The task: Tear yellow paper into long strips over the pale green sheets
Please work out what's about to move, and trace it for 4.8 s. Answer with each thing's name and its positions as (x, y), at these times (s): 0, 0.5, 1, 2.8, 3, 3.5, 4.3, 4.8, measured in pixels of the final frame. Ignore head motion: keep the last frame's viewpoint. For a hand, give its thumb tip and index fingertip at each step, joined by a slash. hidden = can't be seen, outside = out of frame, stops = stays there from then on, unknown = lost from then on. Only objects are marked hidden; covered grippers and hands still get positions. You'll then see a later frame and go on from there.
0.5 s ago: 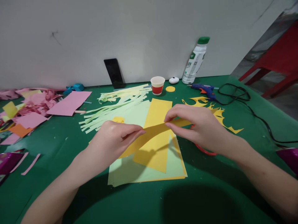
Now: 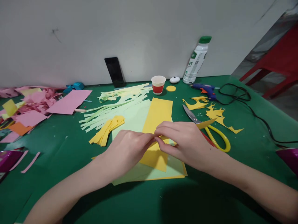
creased yellow paper sheet: (156, 139) (154, 131) (151, 131) (175, 117) (161, 119) (154, 129) (149, 117) (150, 139)
left hand: (152, 139)/(149, 144) (145, 130)/(142, 138) (145, 131)/(144, 136) (131, 115)/(130, 118) (149, 124)/(144, 131) (149, 119)/(143, 128) (149, 123)/(152, 122) (150, 123)/(154, 123)
right hand: (158, 136)/(156, 139) (183, 114)/(181, 119) (204, 94)/(201, 97) (188, 115)/(184, 117) (170, 115)/(161, 109) (154, 126)/(152, 116) (160, 124)/(155, 123) (159, 119)/(152, 114)

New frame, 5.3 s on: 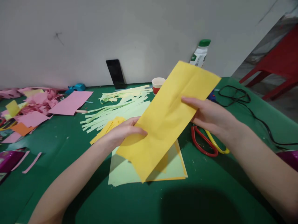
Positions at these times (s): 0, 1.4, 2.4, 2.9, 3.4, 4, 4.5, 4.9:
creased yellow paper sheet: (165, 118) (179, 113) (172, 118) (142, 162) (141, 165) (140, 169) (140, 159) (139, 162)
left hand: (148, 134)/(157, 124) (146, 129)/(156, 116) (153, 131)/(158, 119) (162, 142)/(156, 157) (165, 145)/(144, 156) (161, 152)/(145, 156) (158, 146)/(135, 149) (160, 147)/(137, 151)
right hand: (179, 98)/(174, 94) (183, 128)/(170, 111) (176, 110)/(170, 109) (175, 120)/(172, 115) unknown

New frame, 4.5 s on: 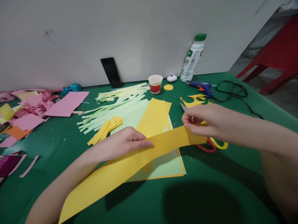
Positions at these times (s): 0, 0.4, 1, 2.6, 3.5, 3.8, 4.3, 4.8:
creased yellow paper sheet: (137, 159) (136, 161) (155, 155) hidden (153, 125) (155, 123) (154, 124) (144, 102)
scissors with red and yellow handles: (206, 138) (206, 138) (206, 138) (206, 138) (206, 138) (201, 125) (209, 126) (213, 139)
left hand: (155, 145)/(132, 148) (157, 146)/(134, 151) (151, 149)/(152, 159) (136, 121)/(137, 123) (166, 140)/(161, 148) (165, 141)/(160, 150) (163, 137)/(156, 145) (150, 108)/(154, 107)

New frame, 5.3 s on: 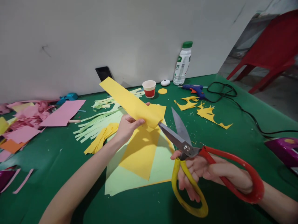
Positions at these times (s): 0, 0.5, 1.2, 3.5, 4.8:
creased yellow paper sheet: (133, 105) (138, 119) (110, 118) (127, 119) (102, 100)
scissors with red and yellow handles: (195, 156) (184, 154) (159, 150) hidden (179, 130)
left hand: (145, 119)/(148, 116) (129, 110)/(139, 110) (111, 105)/(119, 105) (125, 121)/(132, 120) (98, 95)/(107, 96)
right hand: (201, 178)/(172, 160) (183, 172)/(160, 153) (157, 160)/(141, 151) unknown

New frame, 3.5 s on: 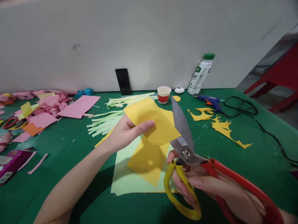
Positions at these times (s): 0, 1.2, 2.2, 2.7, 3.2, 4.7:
creased yellow paper sheet: (153, 121) (130, 99) (172, 123) (174, 123) (167, 147) (178, 149)
scissors with red and yellow handles: hidden (202, 140) (204, 154) stops
left hand: (153, 123)/(156, 123) (128, 95)/(135, 97) (157, 118)/(171, 153) (153, 122)/(157, 127) (167, 135)/(168, 142) (166, 147)/(173, 158)

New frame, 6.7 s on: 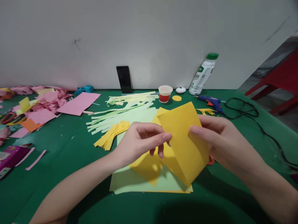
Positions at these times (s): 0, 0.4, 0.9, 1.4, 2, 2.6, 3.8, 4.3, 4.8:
creased yellow paper sheet: (185, 142) (182, 148) (172, 147) (176, 148) (173, 128) (156, 135) (154, 157) (159, 158) (153, 165)
left hand: (174, 137)/(170, 147) (171, 137)/(166, 144) (165, 136)/(162, 144) (167, 140)/(171, 138) (169, 132)/(160, 142) (169, 151)/(151, 145) (161, 118)/(155, 103) (176, 138)/(180, 121) (166, 141)/(183, 140)
right hand: (184, 130)/(183, 137) (178, 135)/(173, 135) (175, 132)/(159, 140) (176, 133)/(166, 136) (190, 131)/(215, 117) (162, 149)/(159, 136) (170, 131)/(162, 126) (173, 136)/(160, 136) (178, 124)/(176, 128)

